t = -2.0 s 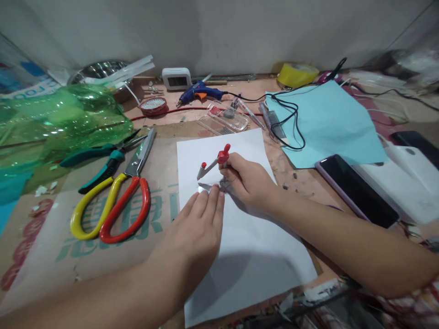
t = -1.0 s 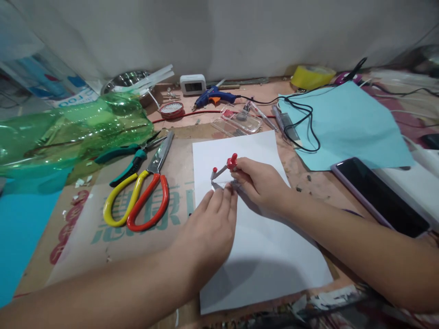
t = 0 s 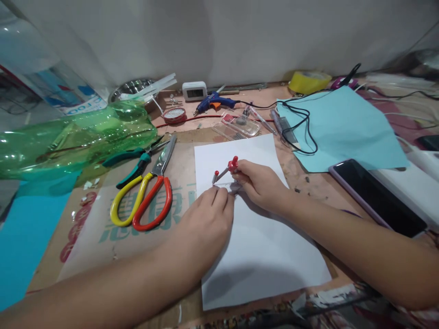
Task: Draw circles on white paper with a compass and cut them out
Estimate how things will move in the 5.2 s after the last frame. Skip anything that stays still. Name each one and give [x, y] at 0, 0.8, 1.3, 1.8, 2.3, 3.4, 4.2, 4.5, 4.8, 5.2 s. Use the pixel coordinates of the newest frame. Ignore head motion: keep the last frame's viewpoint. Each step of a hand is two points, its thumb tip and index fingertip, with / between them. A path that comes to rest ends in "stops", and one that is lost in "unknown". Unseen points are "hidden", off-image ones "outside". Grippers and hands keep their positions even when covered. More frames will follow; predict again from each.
red and silver drawing compass: [228, 169] [228, 168] [234, 165] stops
right hand: [235, 175]/[235, 181] [235, 174]/[235, 180] [238, 172]/[238, 176] stops

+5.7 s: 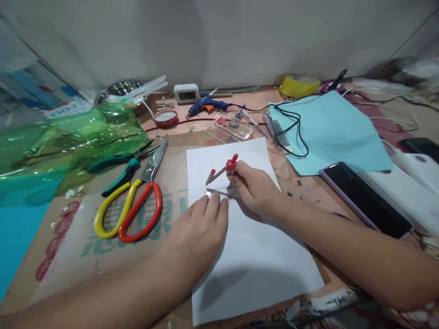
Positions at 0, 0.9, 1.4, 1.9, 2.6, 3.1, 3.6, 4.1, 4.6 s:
clear plastic set square: [221, 193] [213, 205] stops
left hand: [209, 216]/[224, 200] [215, 205]/[212, 160] [215, 209]/[204, 182] [209, 195]/[208, 173] [211, 195]/[204, 194] [212, 196]/[203, 195] [210, 197]/[207, 196] stops
right hand: [231, 177]/[233, 183] [231, 175]/[233, 181] [230, 175]/[233, 180] [230, 175]/[234, 180] [230, 175]/[231, 180] [230, 177]/[230, 181] [227, 179]/[227, 185] stops

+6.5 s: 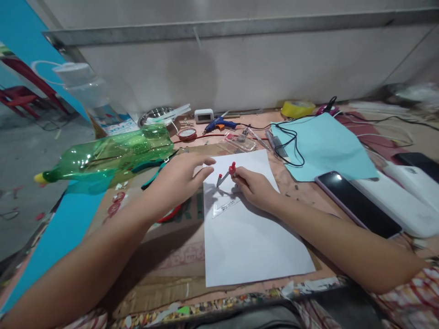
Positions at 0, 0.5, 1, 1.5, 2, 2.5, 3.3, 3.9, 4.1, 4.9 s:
red and silver drawing compass: [228, 174] [232, 169] [233, 170] [229, 173] [230, 168] [243, 165] [255, 178] [234, 186] [229, 177] [242, 190]
clear plastic set square: [221, 203] [221, 203] [221, 203] [221, 203] [223, 201] [200, 221] [179, 241] stops
left hand: [215, 169]/[216, 164] [241, 169]/[238, 170] [238, 172]/[240, 134] [219, 165]/[210, 161] [215, 223]/[218, 212] [213, 214]/[204, 206] [213, 201]/[211, 175] stops
right hand: [234, 179]/[233, 182] [237, 177]/[231, 172] [239, 158]/[231, 165] [234, 158]/[229, 166] [234, 151]/[228, 158] [250, 152]/[247, 158] [258, 168]/[263, 177] [234, 172]/[250, 180] [227, 167]/[243, 174] [246, 176]/[260, 180]

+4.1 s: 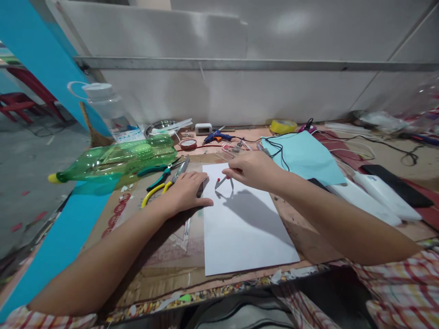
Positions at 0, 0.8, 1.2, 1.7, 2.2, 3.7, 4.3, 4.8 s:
red and silver drawing compass: [226, 179] [237, 190] [247, 180] [244, 173] [236, 171] [265, 159] stops
white paper sheet: [241, 210] [241, 210] [241, 210] [241, 210] [241, 210] [241, 210] [240, 211] [230, 191]
left hand: [212, 202]/[209, 180] [212, 202]/[209, 180] [211, 202]/[209, 181] [211, 202]/[209, 182] [212, 202]/[209, 182] [212, 172]/[215, 164] [219, 174]/[219, 165] [198, 166]/[204, 160]
right hand: [225, 171]/[237, 177] [240, 178]/[251, 182] [250, 168]/[255, 175] [245, 161]/[249, 165] [238, 160]/[240, 162] [277, 156]/[273, 155] [278, 155]/[276, 154] [282, 153]/[277, 154]

